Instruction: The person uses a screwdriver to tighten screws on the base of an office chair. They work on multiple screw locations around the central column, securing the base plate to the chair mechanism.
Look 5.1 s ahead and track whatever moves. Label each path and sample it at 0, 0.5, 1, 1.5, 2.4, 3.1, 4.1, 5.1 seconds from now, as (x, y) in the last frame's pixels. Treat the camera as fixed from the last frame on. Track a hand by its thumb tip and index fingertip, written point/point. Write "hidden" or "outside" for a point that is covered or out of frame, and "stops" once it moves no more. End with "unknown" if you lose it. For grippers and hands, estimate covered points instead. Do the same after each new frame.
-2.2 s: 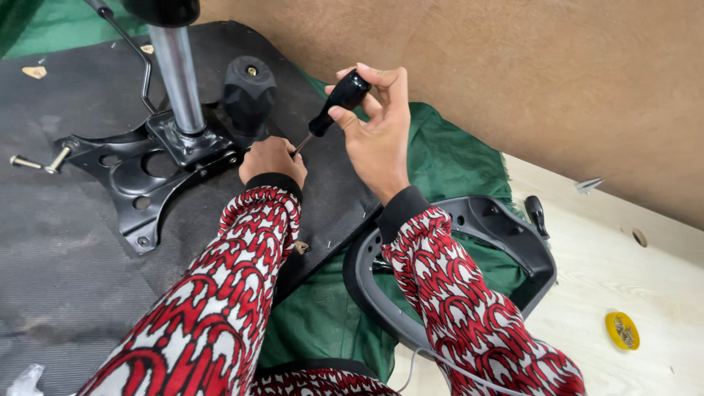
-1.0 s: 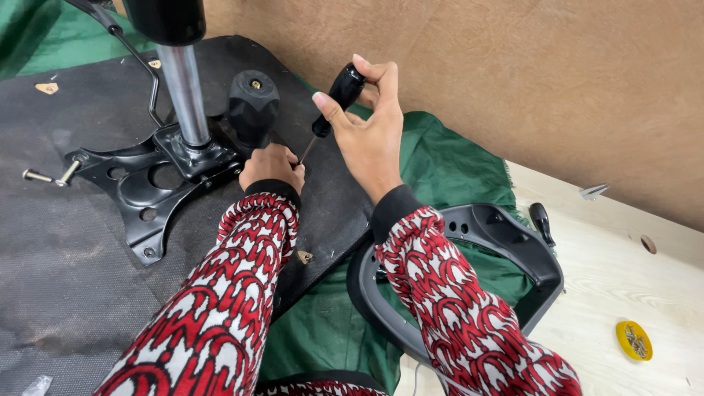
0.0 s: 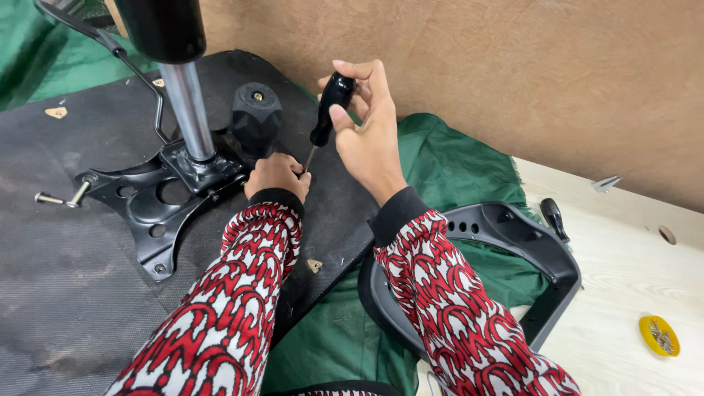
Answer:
black-handled screwdriver: (327, 121) (341, 125) (345, 137) (350, 144) (337, 130) (346, 139) stops
right hand: (329, 109)/(338, 64) (344, 117)/(358, 80) (348, 130)/(376, 104) (363, 134)/(388, 114) (343, 126)/(365, 84) (364, 117)/(378, 87) (369, 106)/(376, 67) (363, 121)/(386, 86)

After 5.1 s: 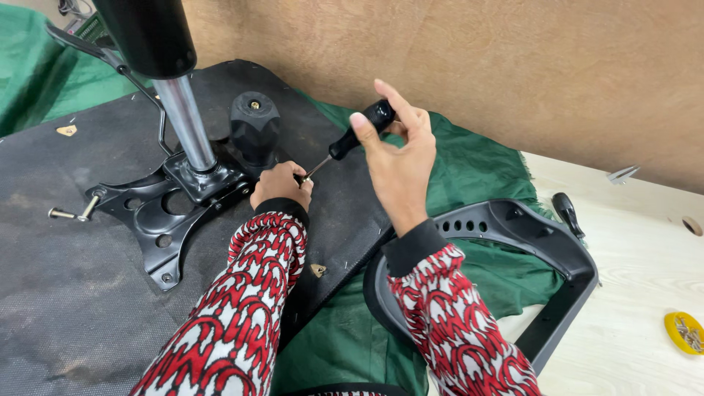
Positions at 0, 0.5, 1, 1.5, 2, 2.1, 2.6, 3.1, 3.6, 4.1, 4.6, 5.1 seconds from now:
right hand: (363, 126)/(383, 90) (359, 134)/(366, 83) (356, 125)/(371, 71) (367, 115)/(376, 92) (379, 118)/(395, 89) (378, 120)/(400, 95) (369, 117)/(382, 91) (358, 118)/(369, 90) (363, 129)/(387, 91) (377, 142)/(378, 91) (381, 132)/(387, 83) (382, 123)/(387, 96)

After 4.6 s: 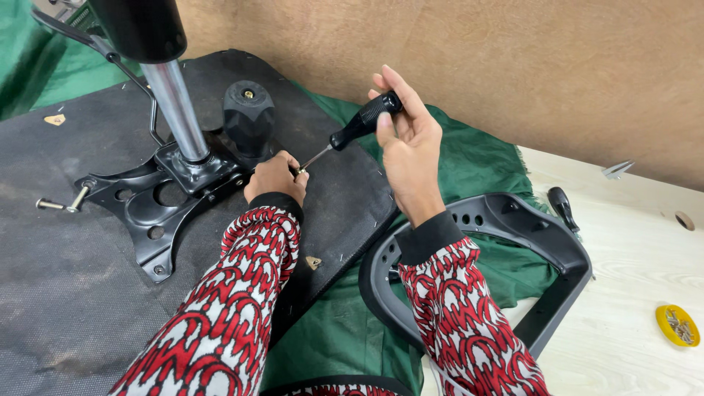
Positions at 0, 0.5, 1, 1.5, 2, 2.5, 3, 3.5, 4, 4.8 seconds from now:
black-handled screwdriver: (352, 130) (356, 134) (353, 134) (367, 138) (350, 144) (368, 156) (388, 159) stops
left hand: (303, 175)/(294, 170) (304, 175)/(293, 170) (305, 175)/(296, 169) (304, 172)/(296, 169) (315, 176)/(293, 167) (314, 169)/(303, 156) (314, 166)/(304, 156) (315, 170)/(302, 159) (308, 172)/(304, 158) (311, 170)/(296, 156)
right hand: (380, 120)/(386, 68) (380, 110)/(386, 83) (377, 116)/(387, 74) (401, 119)/(416, 91) (340, 130)/(345, 107) (365, 138)/(375, 114) (400, 139)/(410, 115) (406, 142)/(417, 120) (415, 139)/(429, 119) (407, 141)/(417, 119)

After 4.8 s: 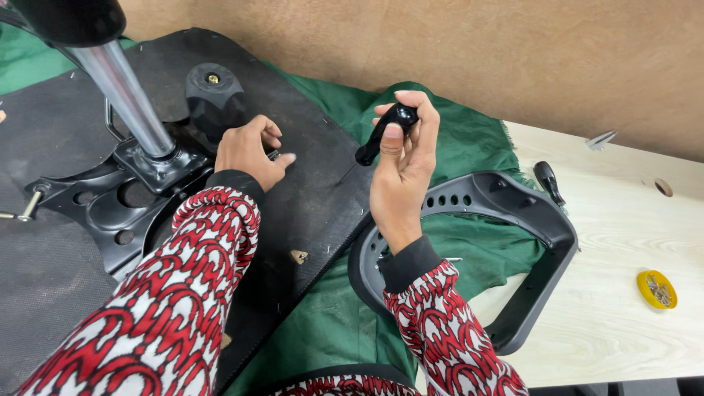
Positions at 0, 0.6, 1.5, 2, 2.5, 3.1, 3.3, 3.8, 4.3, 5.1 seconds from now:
black-handled screwdriver: (374, 143) (379, 146) (380, 143) (385, 145) (357, 141) (326, 230) (326, 231) stops
right hand: (391, 122)/(401, 96) (394, 122)/(403, 100) (397, 122)/(406, 98) (404, 124)/(416, 102) (367, 107)/(375, 85) (307, 171)/(304, 172) (306, 172)/(303, 171) (302, 178)/(301, 174) stops

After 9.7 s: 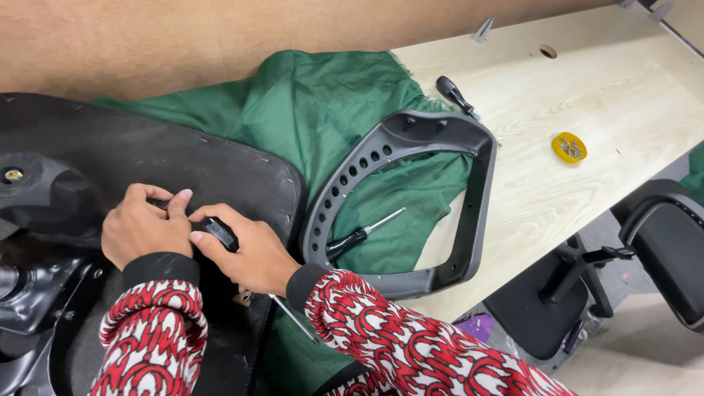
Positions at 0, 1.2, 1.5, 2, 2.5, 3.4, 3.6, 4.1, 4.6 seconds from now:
black-handled screwdriver: (252, 272) (245, 275) (249, 271) (247, 273) (252, 298) (249, 297) (247, 302) (249, 298) (291, 194)
silver bolt: hidden (173, 240) (169, 259) (174, 260) (200, 240) (198, 232) stops
black chair seat with base plate and column: (72, 319) (72, 319) (72, 319) (72, 319) (72, 319) (72, 319) (72, 319) outside (4, 377)
left hand: (189, 197)/(166, 204) (172, 259)/(155, 247) (160, 287)/(131, 270) (157, 292)/(145, 290) (157, 292)/(154, 288) outside outside outside outside
right hand: (194, 238)/(194, 219) (188, 235)/(190, 219) (190, 237)/(194, 217) (196, 254)/(197, 220) (176, 278)/(184, 263) (181, 250)/(191, 249) (188, 251)/(193, 249) (195, 251)/(191, 245) (260, 199)/(278, 170)

